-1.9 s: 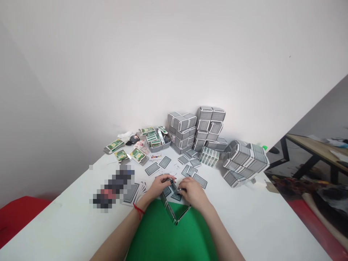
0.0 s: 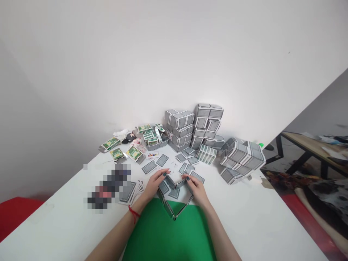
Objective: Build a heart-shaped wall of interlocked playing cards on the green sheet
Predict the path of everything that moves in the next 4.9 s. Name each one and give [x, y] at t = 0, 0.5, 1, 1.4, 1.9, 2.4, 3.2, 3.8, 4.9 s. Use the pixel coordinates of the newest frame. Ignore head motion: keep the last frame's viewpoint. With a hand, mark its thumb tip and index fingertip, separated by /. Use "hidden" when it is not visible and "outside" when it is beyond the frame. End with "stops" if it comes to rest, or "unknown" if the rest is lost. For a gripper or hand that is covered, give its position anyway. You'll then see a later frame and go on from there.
left hand: [166, 177]/[169, 171] [173, 186]/[174, 187] [176, 188]/[177, 187] [145, 172]/[148, 168] unknown
right hand: [187, 179]/[184, 176] [183, 178]/[181, 178] [182, 178]/[182, 178] [200, 178]/[195, 179] [200, 180]/[197, 181] stops

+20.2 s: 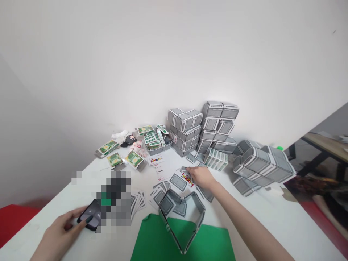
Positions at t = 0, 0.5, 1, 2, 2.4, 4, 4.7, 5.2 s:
small bunch of folded gray cards: [186, 171] [186, 172] [186, 172] [197, 171] [198, 172] [201, 177] [201, 177] [200, 179]
flat gray-backed playing card: [178, 182] [178, 182] [178, 182] [178, 186] [177, 180] [174, 175] stops
right hand: [192, 173]/[188, 171] [188, 178]/[189, 178] [189, 179]/[187, 176] [201, 171]/[198, 172] [200, 174]/[205, 175] [205, 171]/[207, 174] [205, 171]/[206, 174] [204, 173]/[204, 176]

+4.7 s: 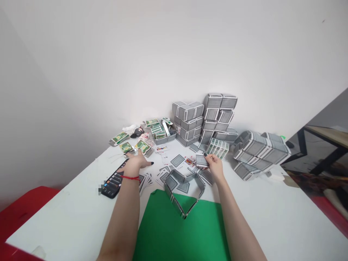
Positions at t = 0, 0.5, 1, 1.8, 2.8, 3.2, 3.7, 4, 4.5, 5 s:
small bunch of folded gray cards: [202, 161] [201, 164] [201, 164] [200, 165] [197, 159] [198, 155] [185, 139] [181, 142] [173, 152] [164, 154]
left hand: [153, 163]/[141, 153] [115, 183]/[100, 172] [115, 203]/[107, 194] [120, 189]/[118, 184] [183, 157]/[181, 146] [196, 158]/[194, 155] [185, 146]/[184, 144] [180, 150]/[183, 145] [167, 157]/[170, 157] [160, 156]/[161, 159]
right hand: [205, 155]/[206, 159] [204, 158]/[205, 162] [204, 159]/[205, 162] [203, 159]/[203, 163] [202, 151]/[203, 157] [205, 147]/[204, 153] [198, 166]/[200, 160] [205, 158]/[204, 156] [205, 155]/[204, 154] [197, 160]/[196, 157]

